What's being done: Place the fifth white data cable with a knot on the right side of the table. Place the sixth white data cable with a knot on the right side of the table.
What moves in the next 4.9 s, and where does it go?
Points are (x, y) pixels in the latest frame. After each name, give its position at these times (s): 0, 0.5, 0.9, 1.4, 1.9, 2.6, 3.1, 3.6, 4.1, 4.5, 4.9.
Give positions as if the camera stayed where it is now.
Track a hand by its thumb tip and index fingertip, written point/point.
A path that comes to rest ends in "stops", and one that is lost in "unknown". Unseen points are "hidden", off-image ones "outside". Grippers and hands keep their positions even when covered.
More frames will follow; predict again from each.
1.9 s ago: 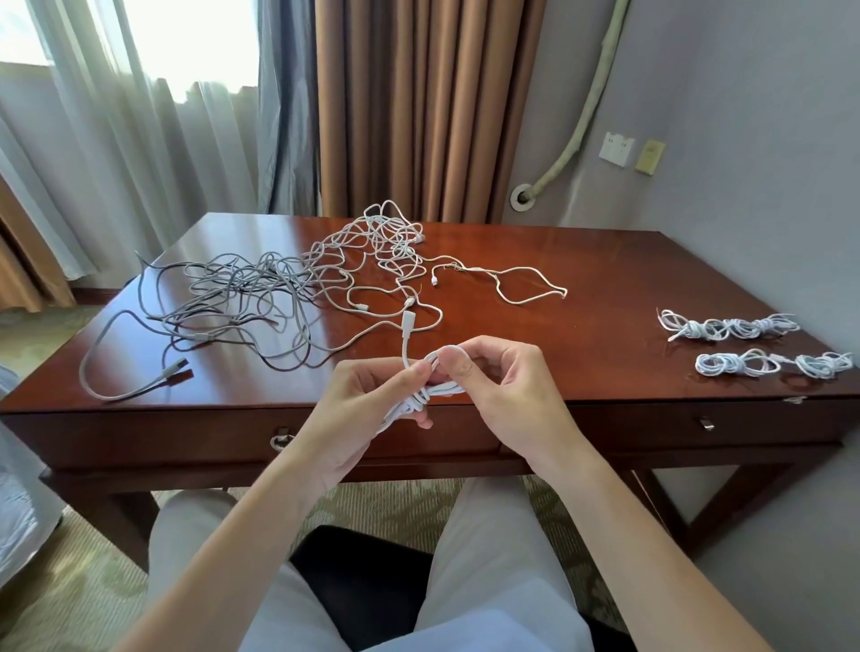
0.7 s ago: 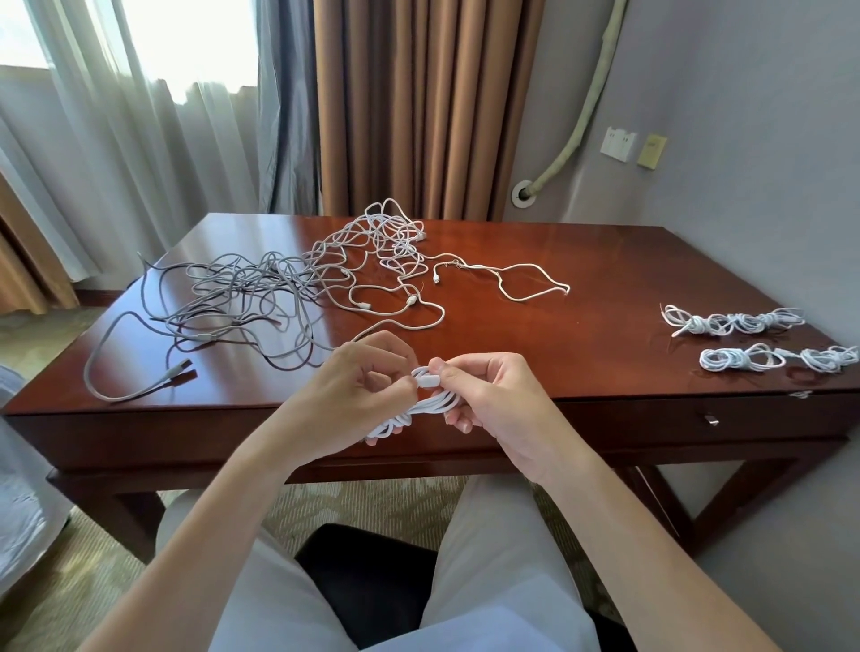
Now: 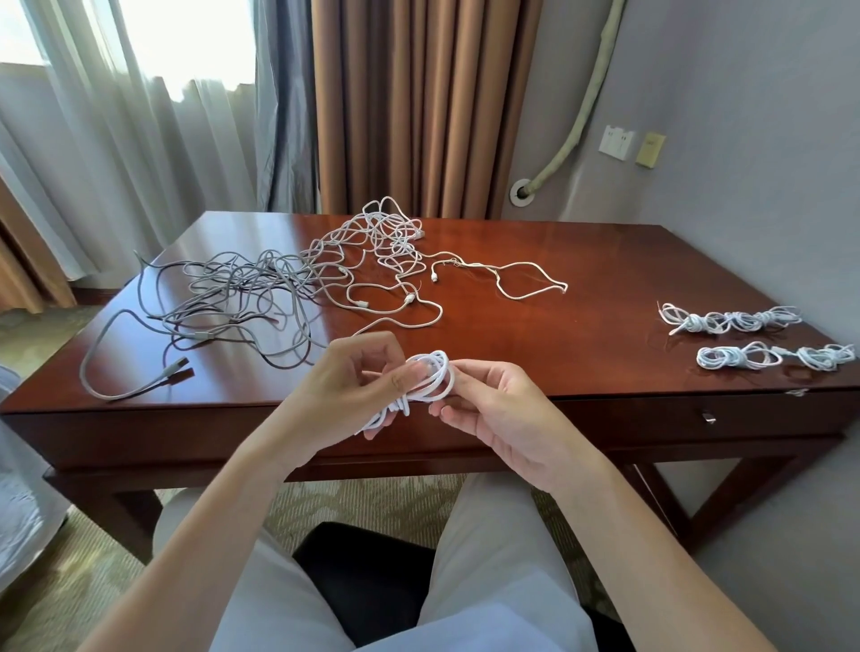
white data cable: (408, 390) (403, 393) (397, 367) (461, 340) (581, 341) (635, 349) stops
white data cable with frayed wires: (497, 272) (497, 272) (497, 272) (497, 272) (497, 272) (497, 272) (497, 272) (503, 296) (515, 311) (518, 342) (511, 367)
left hand: (428, 364)/(396, 384) (448, 367)/(449, 389) (428, 377)/(425, 341) (488, 351)/(487, 316) (584, 357)/(581, 331) (624, 338)/(617, 331) (519, 314)/(517, 285) (519, 307)/(518, 278) (491, 346)/(517, 329) (488, 314)/(487, 297) (491, 305)/(495, 306)
right hand: (441, 369)/(416, 371) (434, 364)/(424, 387) (454, 362)/(461, 385) (516, 327)/(505, 352) (608, 327)/(609, 340) (670, 320)/(661, 323) (549, 303)/(548, 277) (509, 278)/(526, 297) (577, 239)/(565, 265) (534, 322)/(547, 342) (508, 365)/(512, 361)

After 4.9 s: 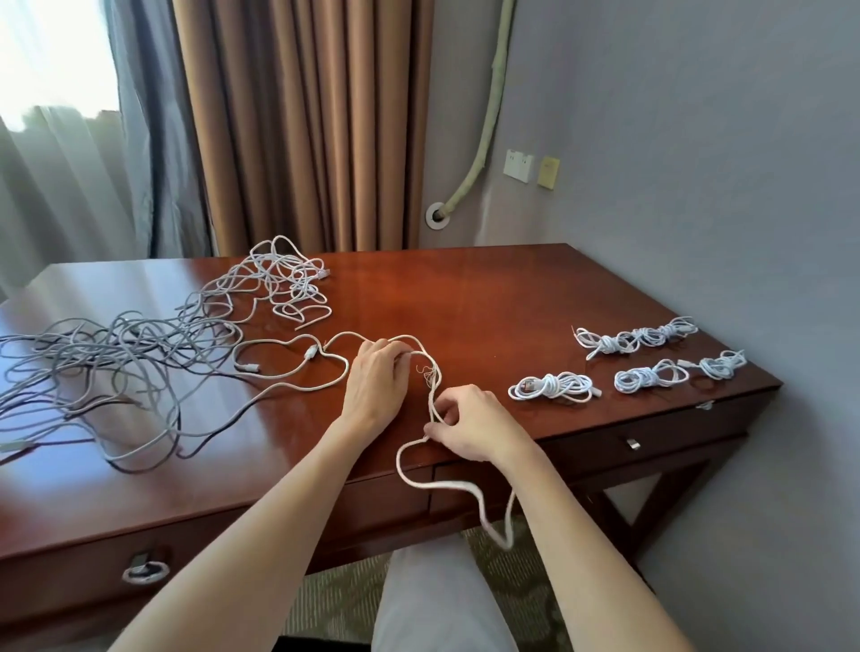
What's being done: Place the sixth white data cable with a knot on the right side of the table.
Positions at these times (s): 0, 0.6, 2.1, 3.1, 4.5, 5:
white data cable with frayed wires: (433, 417) (397, 436) (370, 527) (357, 535) (298, 492) (253, 487)
left hand: (402, 353)/(408, 353) (330, 374)/(326, 375) (318, 474)/(339, 479) (312, 448)/(305, 546) (226, 450)/(201, 522) (158, 467)/(149, 538)
right hand: (425, 423)/(430, 415) (447, 398)/(426, 437) (386, 452)/(351, 456) (319, 503)/(319, 554) (303, 498)/(286, 484) (257, 563)/(236, 598)

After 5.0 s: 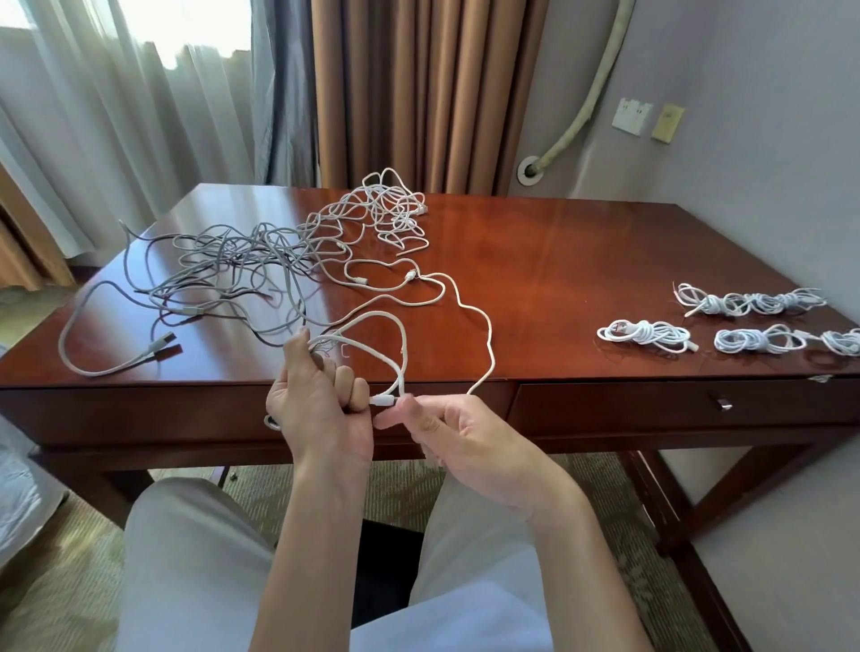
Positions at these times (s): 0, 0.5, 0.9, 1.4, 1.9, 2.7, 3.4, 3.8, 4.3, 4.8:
white data cable with frayed wires: (374, 360) (437, 354) (480, 361) (454, 395) (450, 409) (443, 459) (419, 405) (418, 431) (436, 410) (441, 434)
left hand: (312, 324)/(309, 370) (390, 344)/(385, 391) (449, 347)/(447, 397) (428, 334)/(455, 404) (440, 350)/(411, 384) (459, 405)/(430, 441) (401, 352)/(395, 394) (417, 353)/(409, 420) (412, 356)/(417, 414) (416, 411)/(440, 435)
right hand: (397, 390)/(369, 426) (467, 349)/(466, 379) (540, 356)/(528, 393) (471, 339)/(504, 405) (468, 321)/(479, 403) (481, 339)/(446, 304) (430, 358)/(422, 398) (410, 381)/(416, 423) (457, 359)/(453, 398) (429, 382)/(438, 423)

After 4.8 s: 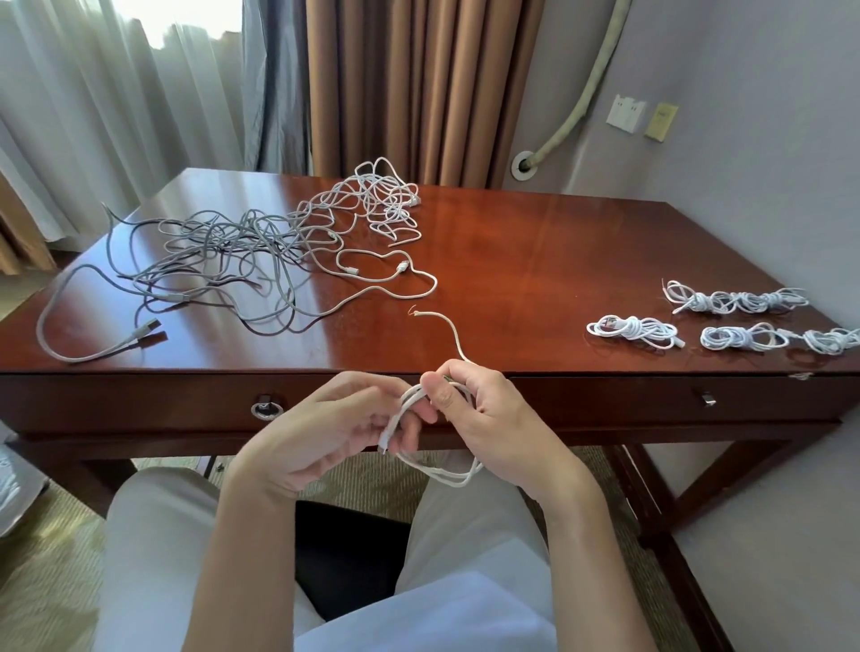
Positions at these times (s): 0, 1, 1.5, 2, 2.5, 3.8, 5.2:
white data cable with frayed wires: (430, 425) (406, 388) (407, 379) (432, 406) (433, 409) (395, 394) (416, 406)
left hand: (405, 401)/(430, 426) (379, 326)/(383, 367) (363, 331)/(334, 373) (423, 337)/(412, 388) (417, 339)/(433, 372) (364, 346)/(330, 378) (367, 325)/(363, 400)
right hand: (420, 372)/(428, 414) (440, 348)/(438, 387) (458, 336)/(409, 390) (442, 341)/(402, 431) (450, 349)/(428, 440) (409, 363)/(430, 419) (443, 356)/(431, 388)

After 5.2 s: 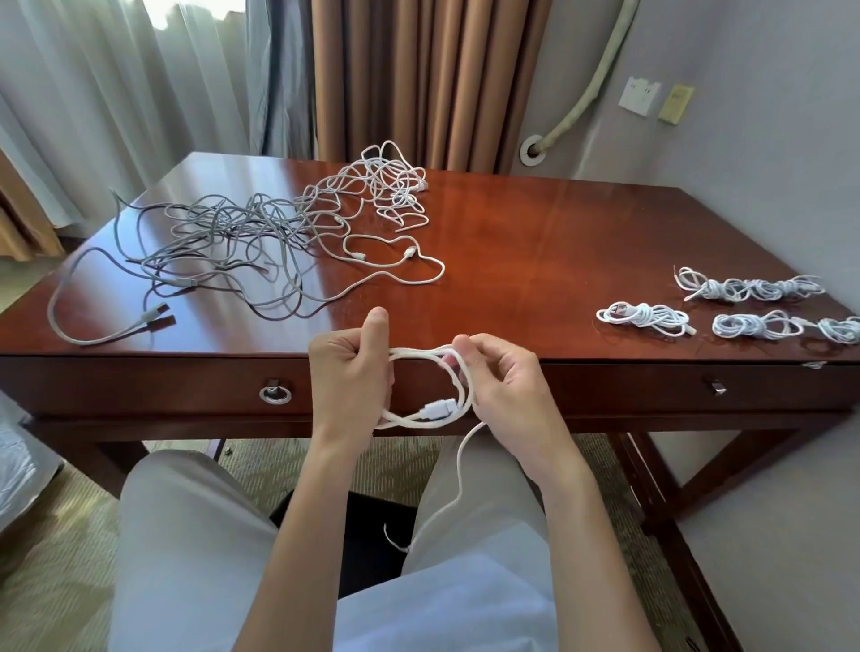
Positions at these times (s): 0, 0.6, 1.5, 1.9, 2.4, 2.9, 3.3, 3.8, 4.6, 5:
white data cable with frayed wires: (425, 390) (400, 375) (374, 387) (386, 391) (380, 389) (389, 369) (396, 400) (357, 366) (389, 395) (430, 357)
left hand: (375, 309)/(371, 384) (386, 331)/(370, 388) (347, 320)/(339, 388) (354, 300)/(365, 386) (350, 314)/(344, 385) (344, 308)/(376, 371) (386, 324)/(357, 396) (290, 310)/(336, 382) (350, 311)/(373, 390) (401, 306)/(403, 318)
right hand: (452, 340)/(440, 373) (370, 417)/(383, 423) (369, 403)/(393, 431) (400, 385)/(395, 384) (385, 422)/(373, 441) (394, 403)/(380, 413) (405, 370)/(404, 379) (371, 402)/(367, 429) (395, 358)/(400, 366) (451, 327)/(443, 347)

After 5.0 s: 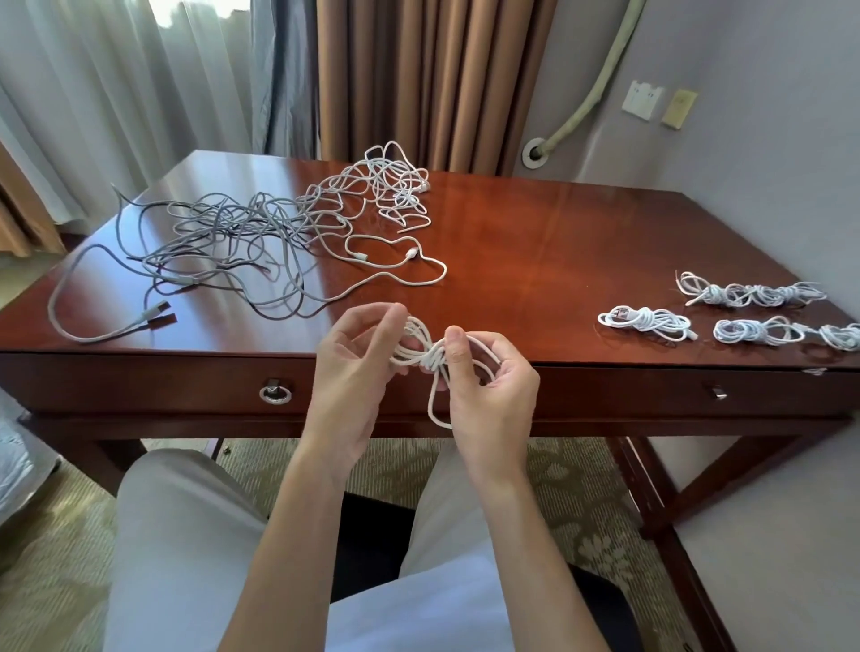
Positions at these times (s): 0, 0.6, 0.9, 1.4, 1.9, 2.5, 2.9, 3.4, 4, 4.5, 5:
white data cable with frayed wires: (433, 359) (444, 350) (435, 351) (442, 346) (440, 361) (442, 377) (444, 363) (478, 350) (541, 349) (605, 348) (637, 285)
left hand: (405, 307)/(407, 319) (415, 325)/(415, 310) (411, 313)/(392, 312) (444, 326)/(422, 290) (427, 328)/(443, 303) (444, 341)/(451, 324) (432, 337)/(430, 334) (447, 328)/(452, 323) (484, 319)/(493, 355) (553, 327)/(554, 348) (592, 263)/(598, 271)
right hand: (454, 329)/(446, 349) (459, 330)/(454, 334) (460, 330)/(463, 339) (466, 328)/(466, 315) (457, 329)/(443, 329) (458, 331)/(451, 342) (467, 333)/(478, 328) (511, 334)/(519, 323) (589, 349)/(581, 337) (646, 344)/(649, 332) (672, 287)/(673, 277)

